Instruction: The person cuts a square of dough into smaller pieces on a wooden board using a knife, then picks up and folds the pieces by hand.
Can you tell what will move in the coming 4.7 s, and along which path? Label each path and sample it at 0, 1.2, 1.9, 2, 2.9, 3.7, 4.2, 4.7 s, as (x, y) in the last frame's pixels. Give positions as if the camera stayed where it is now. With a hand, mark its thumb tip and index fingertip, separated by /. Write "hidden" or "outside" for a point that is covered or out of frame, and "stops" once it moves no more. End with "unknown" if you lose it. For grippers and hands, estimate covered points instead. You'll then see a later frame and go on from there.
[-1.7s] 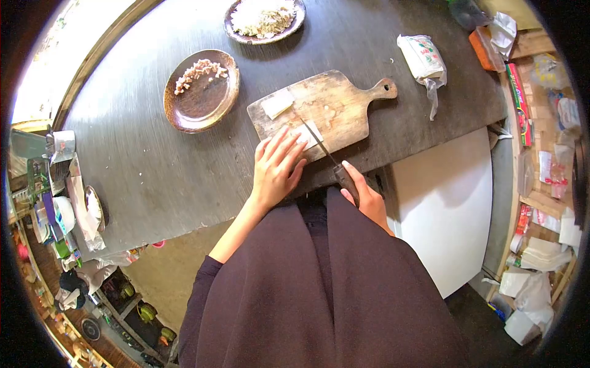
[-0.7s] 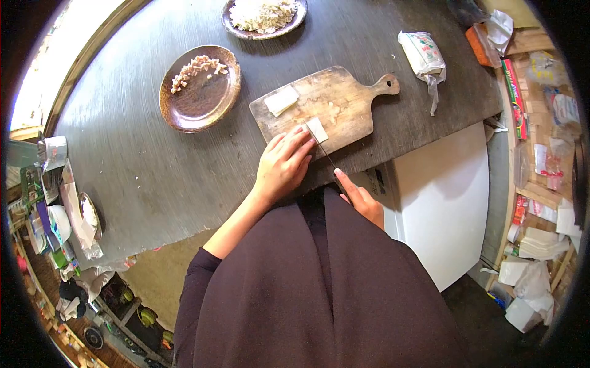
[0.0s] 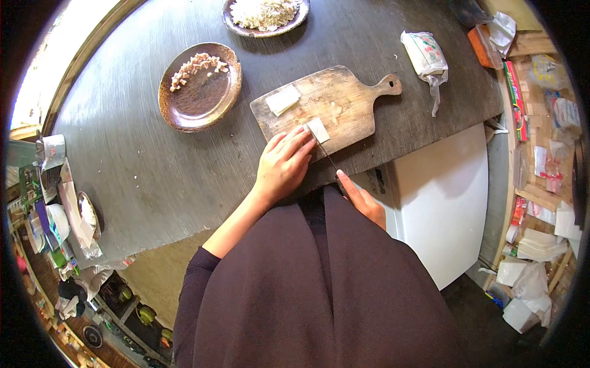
dark-handled kitchen knife: (334, 166) (342, 162) (390, 124) (387, 109) (364, 84) stops
small white dough piece: (307, 132) (307, 132) (310, 138) (310, 138) (310, 140) (308, 142) (283, 99) hidden
left hand: (306, 156)/(313, 141) (306, 158)/(313, 143) (311, 150)/(303, 127) (312, 149)/(303, 127) (309, 139)/(303, 133) (306, 154)/(305, 135) (279, 112)/(269, 112) (320, 138)/(317, 113)
right hand: (339, 199)/(339, 174) (342, 196)/(341, 167) (370, 144)/(378, 115) (368, 134)/(376, 104) (332, 137)/(324, 118) (318, 144)/(320, 136) (293, 91)/(296, 87) (329, 133)/(327, 113)

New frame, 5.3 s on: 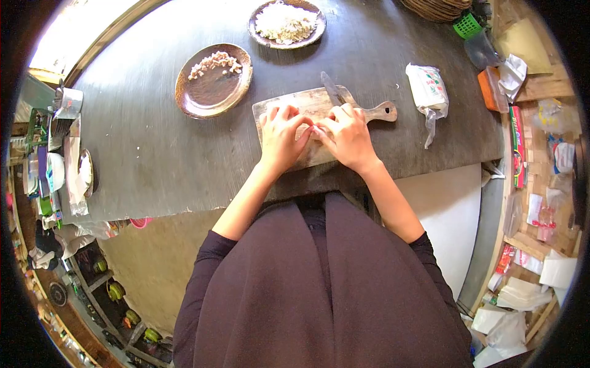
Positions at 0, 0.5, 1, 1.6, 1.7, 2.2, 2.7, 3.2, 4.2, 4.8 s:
stack of white dough sheets: (283, 107) (284, 108) (283, 106) (281, 105) (281, 105) (281, 107) (279, 107) (276, 107) (275, 98) (294, 125)
small white dough piece: (312, 129) (286, 109) hidden hidden hidden hidden hidden hidden hidden hidden
left hand: (310, 131)/(309, 124) (279, 116)/(272, 113) (283, 120)/(276, 95) (277, 118)/(271, 101) (277, 119)/(272, 102) (274, 121)/(265, 105) (269, 125)/(263, 118) (275, 120)/(270, 103) (271, 105)/(266, 95) (287, 135)/(287, 127)
right hand: (316, 132)/(321, 125) (294, 108)/(297, 107) (294, 108)/(299, 101) (293, 110)/(288, 97) (294, 109)/(289, 96) (299, 110)/(301, 95) (300, 119)/(301, 103) (287, 110)/(285, 99) (284, 108)/(281, 93) (301, 133)/(299, 118)

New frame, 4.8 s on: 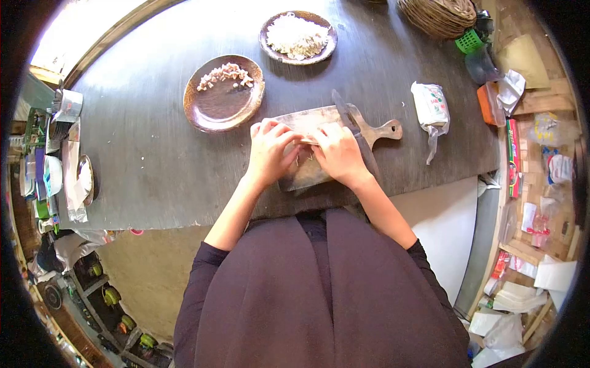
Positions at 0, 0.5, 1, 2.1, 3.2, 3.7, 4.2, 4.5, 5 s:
left hand: (299, 148)/(299, 140) (299, 145)/(299, 137) (298, 143)/(298, 135) (308, 142)/(301, 134) (301, 137)/(301, 130) (300, 138)/(299, 130) (307, 140)/(302, 133) (304, 132)/(298, 123) (308, 143)/(307, 132)
right hand: (313, 147)/(311, 132) (315, 141)/(313, 127) (315, 141)/(316, 128) (318, 142)/(322, 138) (316, 139)/(317, 132) (314, 140)/(314, 133) (321, 142)/(320, 137) (316, 130)/(319, 122) (351, 147)/(364, 133)

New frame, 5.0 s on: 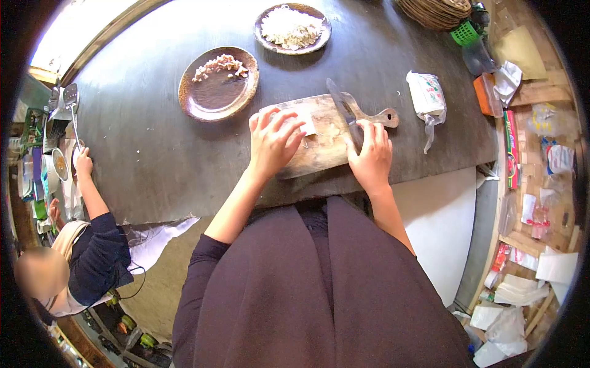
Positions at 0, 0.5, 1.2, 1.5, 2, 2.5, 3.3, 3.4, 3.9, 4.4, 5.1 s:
dark-handled kitchen knife: (352, 123) (326, 144) (313, 139) (312, 138) (309, 134) (313, 133) (315, 143) (315, 145) (315, 149) (315, 157) (318, 173)
right hand: (347, 138)/(359, 124) (332, 164)/(333, 136) (318, 175)/(317, 147) (317, 175)/(317, 145) (319, 175)/(315, 144) (317, 167)/(318, 138) (318, 171)/(319, 142) (320, 174)/(319, 145) (319, 178)/(319, 149) (317, 183)/(319, 154) (321, 196)/(322, 168)

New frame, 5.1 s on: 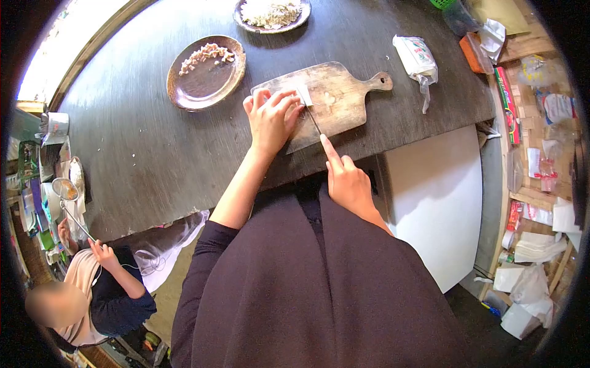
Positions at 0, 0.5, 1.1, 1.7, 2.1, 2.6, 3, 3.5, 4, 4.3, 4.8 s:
dark-handled kitchen knife: (321, 134) (323, 120) (345, 132) (336, 125) (332, 126) (332, 125) (328, 126) (338, 121) (338, 112) (339, 112) (345, 110)
stack of white dough sheets: (300, 98) (300, 95) (299, 102) (294, 101) (293, 103) (296, 104) (297, 103) (298, 104) (299, 101) (293, 89) (291, 84)
left hand: (300, 108)/(297, 100) (300, 109)/(297, 99) (290, 108)/(301, 93) (289, 109)/(286, 101) (290, 112)/(291, 98) (292, 114)/(288, 103) (294, 113)/(290, 101) (294, 112)/(289, 102) (295, 110)/(291, 101) (289, 98)/(286, 89) (286, 94)/(281, 85)
right hand: (327, 166)/(324, 137) (331, 149)/(329, 121) (353, 162)/(351, 134) (346, 153)/(342, 124) (340, 154)/(336, 125) (339, 153)/(336, 124) (338, 153)/(332, 126) (346, 148)/(343, 120) (351, 134)/(343, 109) (352, 134)/(343, 110) (356, 128)/(348, 110)

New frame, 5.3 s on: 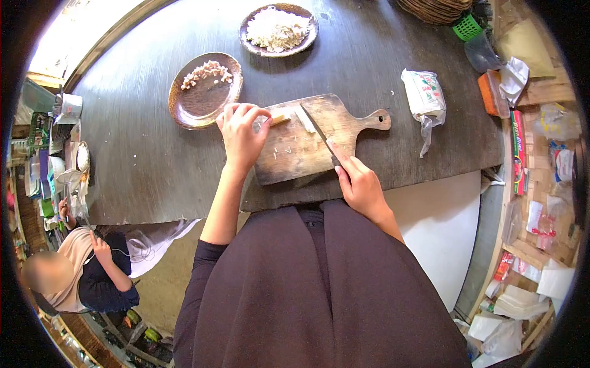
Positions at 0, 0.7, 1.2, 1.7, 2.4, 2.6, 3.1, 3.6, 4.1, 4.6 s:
dark-handled kitchen knife: (329, 145) (346, 136) (336, 132) stops
thin white dough strip: hidden (287, 139) (301, 158) (297, 167) (296, 171) (295, 170) (288, 167) (285, 167) (286, 161) (287, 167)
left hand: (270, 121)/(267, 115) (279, 151)/(278, 140) (289, 168)/(288, 154) (290, 174)/(288, 164) (284, 176)/(277, 169) (284, 175)/(278, 167) (279, 176)/(274, 166) (279, 172)/(269, 164) (278, 168)/(272, 159) (286, 173)/(286, 158)
right hand: (337, 169)/(332, 141) (346, 155)/(355, 121) (308, 164)/(304, 151) (305, 166)/(303, 160) (304, 168)/(305, 159) (301, 171)/(302, 162) (295, 174)/(286, 164) (297, 173)/(284, 164) (284, 168)/(287, 160) (292, 172)/(292, 164)

